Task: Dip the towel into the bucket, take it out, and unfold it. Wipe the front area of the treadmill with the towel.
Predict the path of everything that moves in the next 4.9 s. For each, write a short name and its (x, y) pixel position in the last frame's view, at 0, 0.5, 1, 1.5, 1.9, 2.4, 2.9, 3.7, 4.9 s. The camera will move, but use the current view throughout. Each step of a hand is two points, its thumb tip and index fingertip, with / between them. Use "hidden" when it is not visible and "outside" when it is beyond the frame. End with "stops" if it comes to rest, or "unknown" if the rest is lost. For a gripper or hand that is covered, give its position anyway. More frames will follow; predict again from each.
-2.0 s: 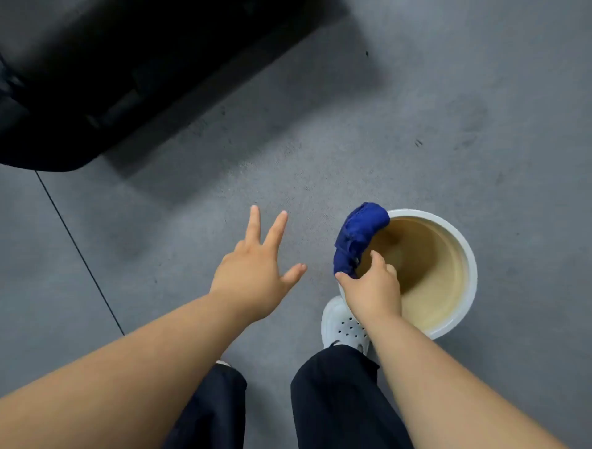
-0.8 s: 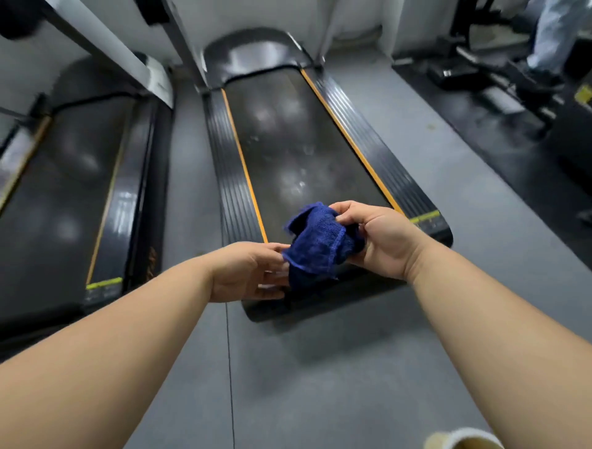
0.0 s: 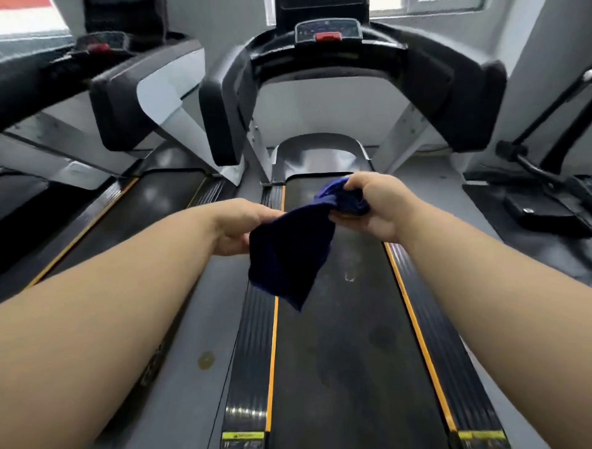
blue towel: (296, 245) (300, 143) (276, 52) (298, 18) (327, 28) (327, 56) (313, 63) (307, 106) (295, 182)
left hand: (294, 222)/(297, 229) (284, 135)/(289, 133) (267, 21)/(274, 25) outside (322, 7)/outside (317, 35)/(318, 32) (302, 44)/(300, 47) (304, 92)/(304, 88) (284, 192)/(282, 180)
right hand: (343, 193)/(332, 186) (290, 99)/(281, 102) (284, 12)/(283, 31) (312, 6)/(307, 32) (336, 19)/(331, 27) (341, 45)/(338, 44) (322, 46)/(323, 51) (310, 96)/(309, 100) (297, 183)/(296, 179)

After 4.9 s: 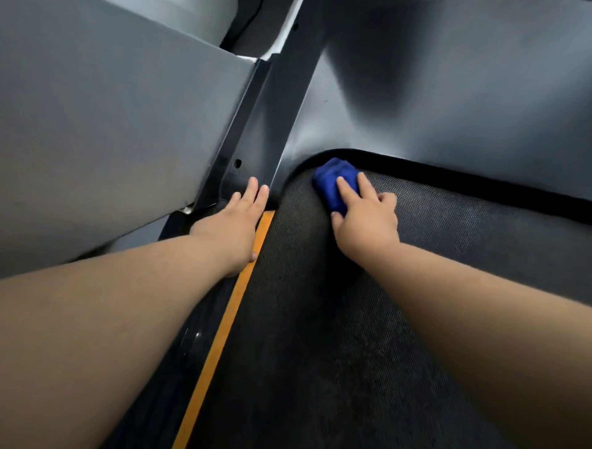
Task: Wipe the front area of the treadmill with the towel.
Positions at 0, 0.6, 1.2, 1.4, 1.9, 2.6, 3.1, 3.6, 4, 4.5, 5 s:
blue towel: (335, 181) (322, 170) (280, 224) (317, 172) (325, 174) (288, 249) (342, 224) (409, 185) (351, 207) (364, 210) (389, 210)
left hand: (254, 254)/(263, 181) (252, 251)/(263, 179) (248, 251)/(239, 210) (247, 251)/(239, 210) (248, 250)/(238, 208) (248, 250)/(239, 207) (314, 259)/(317, 211) (335, 284)/(329, 213) (330, 288)/(316, 214) (332, 289)/(317, 215) (323, 291)/(317, 216)
right hand: (333, 209)/(340, 175) (336, 182)/(324, 159) (290, 245)/(268, 220) (333, 188)/(319, 167) (341, 196)/(331, 167) (311, 270)/(302, 258) (367, 254)/(355, 234) (425, 203)/(417, 188) (377, 224)/(357, 203) (390, 222)/(370, 201) (415, 241)/(393, 213)

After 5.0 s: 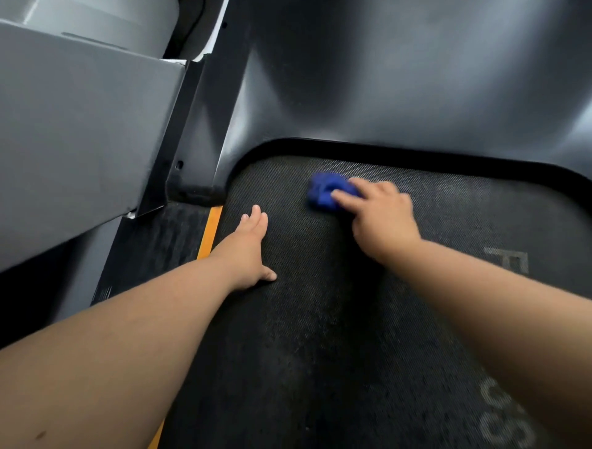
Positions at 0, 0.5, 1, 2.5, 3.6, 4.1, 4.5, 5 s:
blue towel: (329, 191) (377, 191) (330, 246) (329, 208) (461, 228) (456, 249) (470, 230) (492, 209)
left hand: (278, 274)/(264, 206) (284, 274)/(277, 216) (293, 285)/(298, 209) (356, 236)/(361, 214) (459, 252)/(473, 225) (392, 255)/(386, 198) (384, 260)/(383, 199) (381, 262)/(383, 195)
right hand: (355, 217)/(334, 194) (400, 224)/(379, 200) (363, 262)/(336, 238) (483, 297)/(495, 257) (532, 331)/(509, 275) (453, 280)/(443, 248) (452, 270)/(446, 234) (451, 235)/(460, 200)

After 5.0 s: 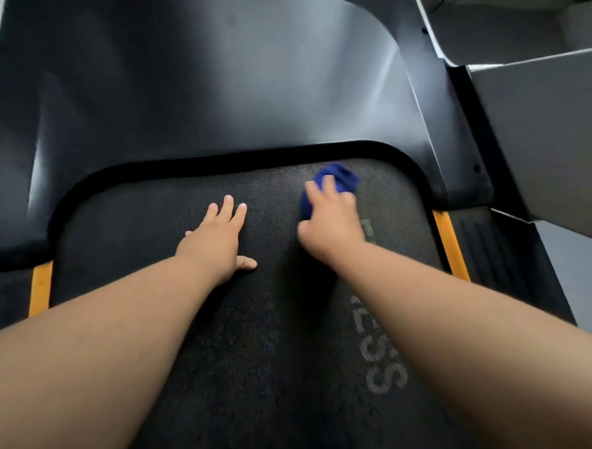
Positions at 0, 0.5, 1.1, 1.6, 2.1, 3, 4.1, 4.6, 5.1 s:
blue towel: (330, 189) (301, 166) (300, 173) (313, 176) (316, 187) (296, 203) (375, 174) (361, 178) (347, 174)
left hand: (255, 265)/(240, 200) (255, 267)/(225, 184) (255, 268)/(226, 186) (258, 263)/(238, 196) (266, 278)/(250, 210) (262, 280)/(248, 210) (255, 269)/(249, 210) (275, 281)/(267, 220) (247, 305)/(246, 225)
right hand: (305, 222)/(306, 188) (296, 202)/(282, 169) (308, 193)/(296, 167) (322, 201)/(309, 177) (326, 213)/(308, 191) (284, 214)/(290, 180) (389, 175)/(403, 165) (376, 180)/(390, 170) (359, 179)/(366, 164)

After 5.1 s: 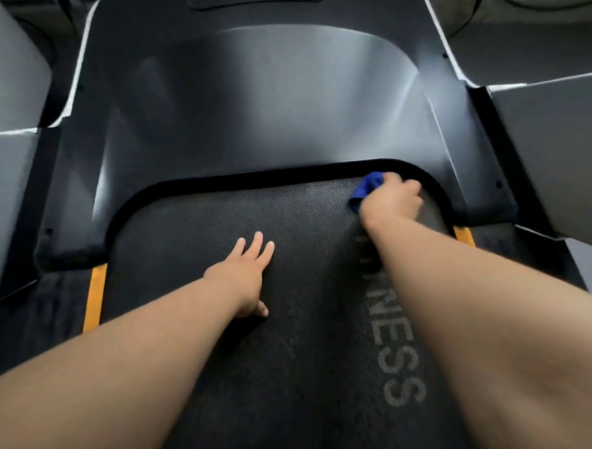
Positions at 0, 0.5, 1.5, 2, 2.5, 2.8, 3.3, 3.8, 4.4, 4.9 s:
blue towel: (367, 191) (360, 205) (431, 255) (425, 268) (399, 275) (363, 287) (370, 293) (376, 294) (419, 254) (423, 238)
left hand: (270, 311)/(272, 237) (321, 278)/(305, 218) (311, 328)/(316, 254) (308, 329)/(317, 261) (300, 318)/(299, 251) stops
right hand: (378, 195)/(386, 181) (373, 206)/(364, 188) (453, 262)/(439, 242) (449, 275)/(446, 258) (421, 276)/(417, 262) (384, 286)/(374, 269) (390, 299)/(373, 278) (396, 296)/(386, 279) (430, 255)/(436, 241) (443, 235)/(442, 221)

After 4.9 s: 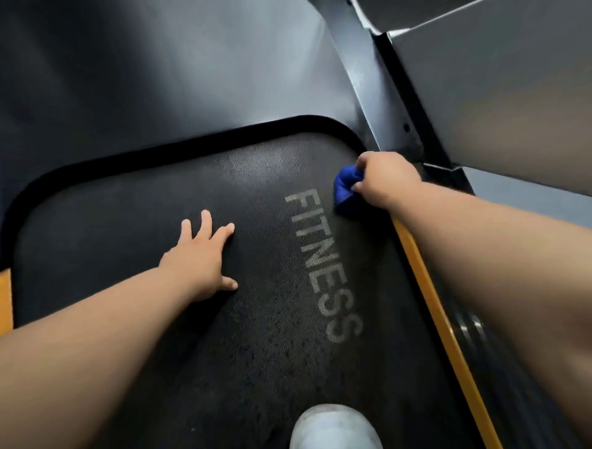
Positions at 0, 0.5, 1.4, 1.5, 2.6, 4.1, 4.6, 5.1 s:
blue towel: (348, 188) (342, 181) (304, 174) (334, 162) (322, 161) (329, 277) (282, 292) (279, 276)
left hand: (239, 284)/(230, 220) (230, 268)/(212, 204) (231, 270)/(219, 203) (229, 269)/(218, 201) (236, 269)/(219, 209) (251, 293)/(242, 226) (232, 305)/(233, 240) (232, 304)/(217, 235)
right hand: (363, 182)/(362, 170) (360, 175)/(362, 163) (317, 170)/(314, 161) (348, 155)/(346, 144) (335, 160)/(335, 146) (341, 275)/(335, 259) (295, 289)/(290, 278) (292, 269)/(286, 259)

